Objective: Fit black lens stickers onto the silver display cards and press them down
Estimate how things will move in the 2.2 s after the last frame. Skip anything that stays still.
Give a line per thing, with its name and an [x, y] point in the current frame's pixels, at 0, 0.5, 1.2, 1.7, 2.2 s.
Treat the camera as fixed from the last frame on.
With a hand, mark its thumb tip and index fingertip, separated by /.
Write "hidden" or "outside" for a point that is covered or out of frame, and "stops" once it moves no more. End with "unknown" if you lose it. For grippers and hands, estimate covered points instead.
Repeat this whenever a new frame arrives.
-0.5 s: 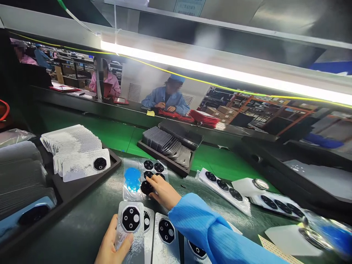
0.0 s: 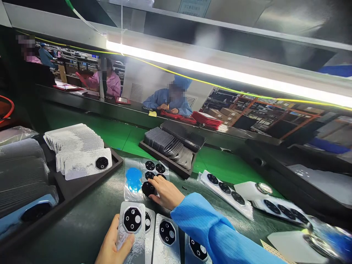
silver display card: [131, 238] [136, 241] [159, 231] [170, 240] [166, 227]
round black lens sticker: [149, 188] [161, 191] hidden hidden [184, 212]
left hand: [134, 229]/[132, 215] [138, 231]/[135, 216] [163, 208]/[156, 192] [174, 219]/[168, 204] [170, 210]/[164, 200]
right hand: [152, 196]/[148, 183] [163, 199]/[165, 192] unknown

